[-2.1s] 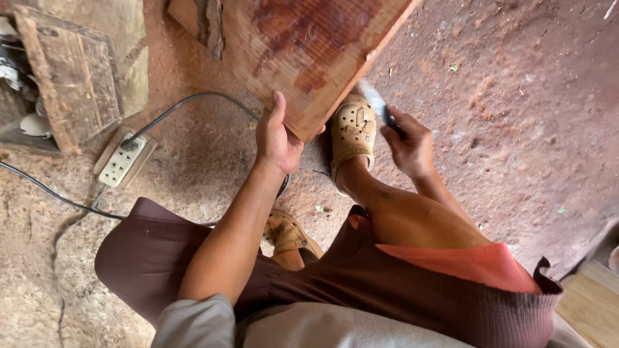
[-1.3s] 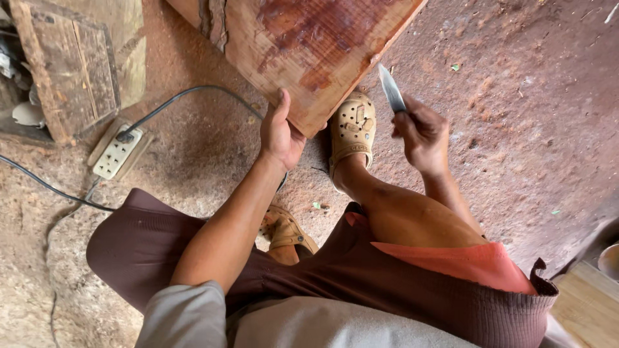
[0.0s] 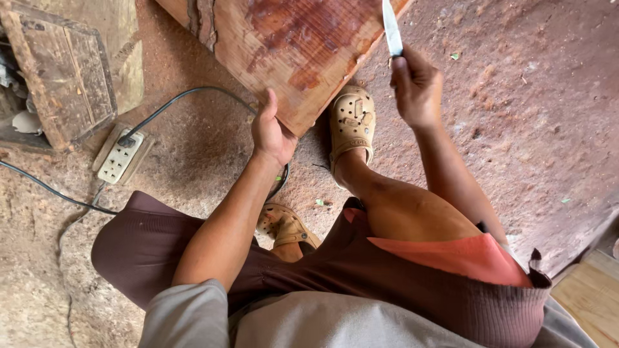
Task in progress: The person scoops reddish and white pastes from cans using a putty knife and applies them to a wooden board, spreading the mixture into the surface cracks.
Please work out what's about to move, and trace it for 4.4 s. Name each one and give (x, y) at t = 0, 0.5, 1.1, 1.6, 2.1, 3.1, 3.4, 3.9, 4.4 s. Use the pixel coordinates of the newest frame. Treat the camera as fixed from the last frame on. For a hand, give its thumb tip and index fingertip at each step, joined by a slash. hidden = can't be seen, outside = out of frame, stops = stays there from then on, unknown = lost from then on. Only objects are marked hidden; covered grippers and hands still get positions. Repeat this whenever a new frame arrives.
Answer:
stained wooden board: (292, 41) (291, 39) (295, 35) (293, 45) (289, 37) (288, 57) (285, 59) (283, 51) (284, 52)
black-handled knife: (394, 39) (395, 34) (404, 66) (355, 101) (381, 112) (373, 83) (389, 64) (344, 104) (379, 58)
left hand: (265, 92)/(277, 81) (263, 94)/(282, 85) (260, 89)/(284, 80) (262, 92)/(282, 84) (260, 88)/(276, 80) (262, 103)/(272, 99) (257, 104)/(268, 101) (245, 83)/(268, 77) (245, 89)/(262, 84)
right hand: (400, 62)/(394, 52) (407, 64)/(409, 42) (406, 81)/(408, 60) (371, 116)/(366, 100) (396, 119)/(389, 111) (381, 102)/(370, 91) (401, 94)/(390, 79) (366, 107)/(355, 95) (392, 79)/(379, 92)

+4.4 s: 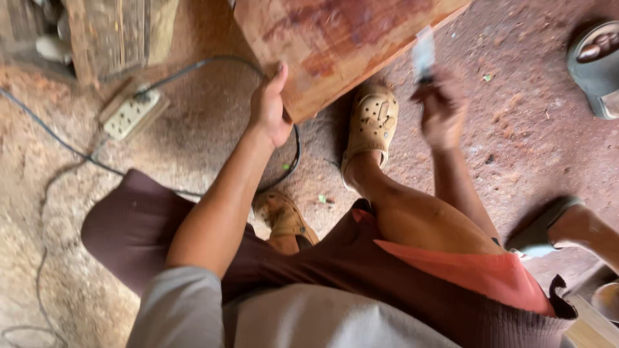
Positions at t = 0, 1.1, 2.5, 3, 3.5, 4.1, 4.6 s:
black-handled knife: (424, 63) (441, 66) (376, 48) (406, 96) (399, 108) (408, 102) (405, 89)
left hand: (280, 63)/(296, 62) (282, 71)/(283, 63) (286, 74)/(278, 70) (295, 75)/(303, 68) stops
right hand: (429, 87)/(415, 98) (449, 84)/(447, 69) (392, 71)/(381, 54) (408, 111)/(418, 87) (403, 127)/(403, 111) (416, 119)/(416, 100) (417, 104)/(407, 95)

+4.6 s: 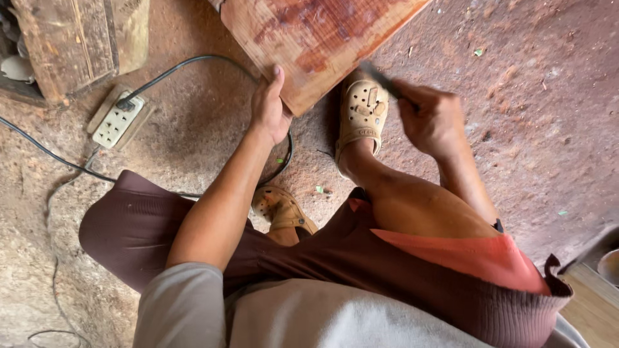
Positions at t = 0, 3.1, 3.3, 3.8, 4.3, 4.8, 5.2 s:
stained wooden board: (311, 34) outside stops
black-handled knife: (385, 82) (418, 53) (443, 44) (449, 26) (435, 19) outside (431, 48)
blue can of reddish putty: hidden hidden hidden outside (272, 6) (293, 1) (293, 1)
round metal can lid: hidden hidden hidden outside (263, 6) outside outside
right hand: (399, 97)/(388, 88) (428, 70)/(438, 35) (445, 50)/(455, 9) (448, 50)/(452, 26) (425, 43)/outside (482, 23)/(480, 10) (435, 64)/(432, 52)

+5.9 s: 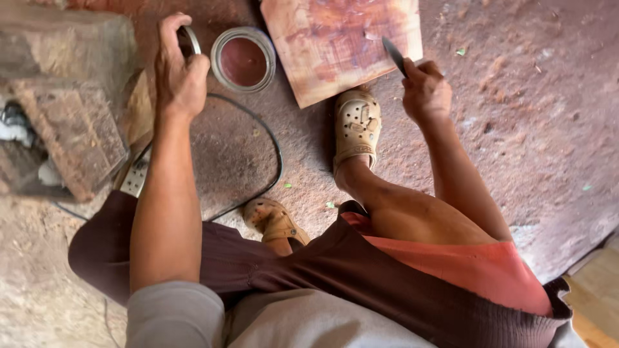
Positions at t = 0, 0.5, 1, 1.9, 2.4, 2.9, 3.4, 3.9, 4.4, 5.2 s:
black-handled knife: (398, 60) (355, 72) hidden hidden (307, 81) (312, 81) (315, 81) (314, 76) (312, 87) (410, 40)
blue can of reddish putty: (244, 59) (279, 60) (282, 62) (282, 64) (278, 64) (270, 60) (272, 58) (272, 58) (270, 59) (266, 56)
round metal can lid: (189, 42) (252, 74) hidden hidden hidden (235, 67) (248, 74) (250, 77) (248, 77) (236, 72)
left hand: (202, 56)/(187, 20) (278, 100)/(249, 38) (297, 104)/(267, 53) (296, 105)/(271, 63) (290, 104)/(259, 50) (280, 98)/(250, 39) (281, 97)/(251, 35) (279, 97)/(249, 35) (278, 97)/(248, 36) (266, 98)/(239, 34)
right hand: (408, 74)/(406, 58) (384, 80)/(373, 75) (325, 86)/(322, 77) (311, 84)/(309, 76) (333, 91)/(331, 88) (328, 94)/(328, 89) (331, 99)/(329, 84) (330, 93)/(327, 87) (330, 98)/(324, 90) (413, 65)/(411, 49)

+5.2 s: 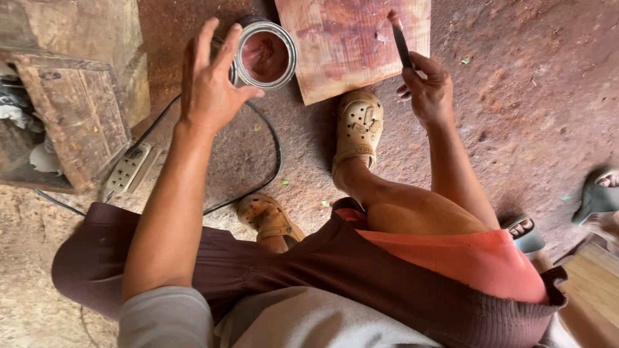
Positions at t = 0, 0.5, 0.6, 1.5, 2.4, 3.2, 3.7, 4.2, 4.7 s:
black-handled knife: (401, 46) (388, 54) (394, 49) (398, 59) hidden (302, 84) (309, 80) (303, 82) (300, 88)
blue can of reddish putty: (263, 53) (257, 55) (257, 55) (255, 60) (274, 62) (275, 65) (273, 64) (260, 61) (256, 59)
round metal can lid: (230, 68) (223, 67) (222, 67) (224, 77) hidden hidden (245, 84) (226, 81) (224, 82)
left hand: (260, 96)/(235, 29) (254, 98)/(226, 27) (253, 99)/(224, 27) (253, 100)/(222, 29) (285, 105)/(271, 57) (284, 109)/(273, 60) (278, 106)/(252, 48) (259, 102)/(229, 46) (258, 99)/(229, 44)
right hand: (404, 70)/(402, 55) (398, 77)/(393, 58) (404, 83)/(399, 64) (414, 95)/(401, 69) (320, 88)/(318, 82) (311, 79)/(308, 83) (329, 90)/(330, 85) (318, 104)/(317, 91) (316, 107)/(312, 95)

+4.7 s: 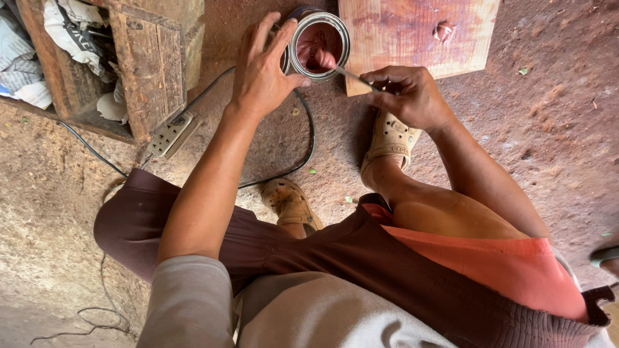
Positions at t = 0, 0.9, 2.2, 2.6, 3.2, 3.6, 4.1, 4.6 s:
stained wooden board: (418, 33) (418, 33) (418, 33) (418, 33) (410, 39) (413, 38) (419, 36) (440, 19)
black-handled knife: (354, 77) (371, 71) (457, 62) (483, 65) (472, 62) (507, 59) (520, 65) (540, 68)
blue can of reddish putty: (317, 43) (315, 42) (332, 1) outside outside stops
round metal can lid: (284, 60) (282, 58) outside outside outside stops
left hand: (307, 84)/(291, 25) (304, 84)/(289, 19) (316, 45)/outside (280, 5)/outside (360, 95)/(340, 71) (339, 71)/(318, 47) (327, 63)/(353, 32) (355, 91)/(370, 38)
right hand: (368, 98)/(365, 86) (388, 85)/(377, 72) (463, 95)/(456, 68) (483, 93)/(484, 83) (469, 81)/(473, 69) (503, 77)/(506, 73) (514, 78)/(516, 74) (545, 87)/(530, 79)

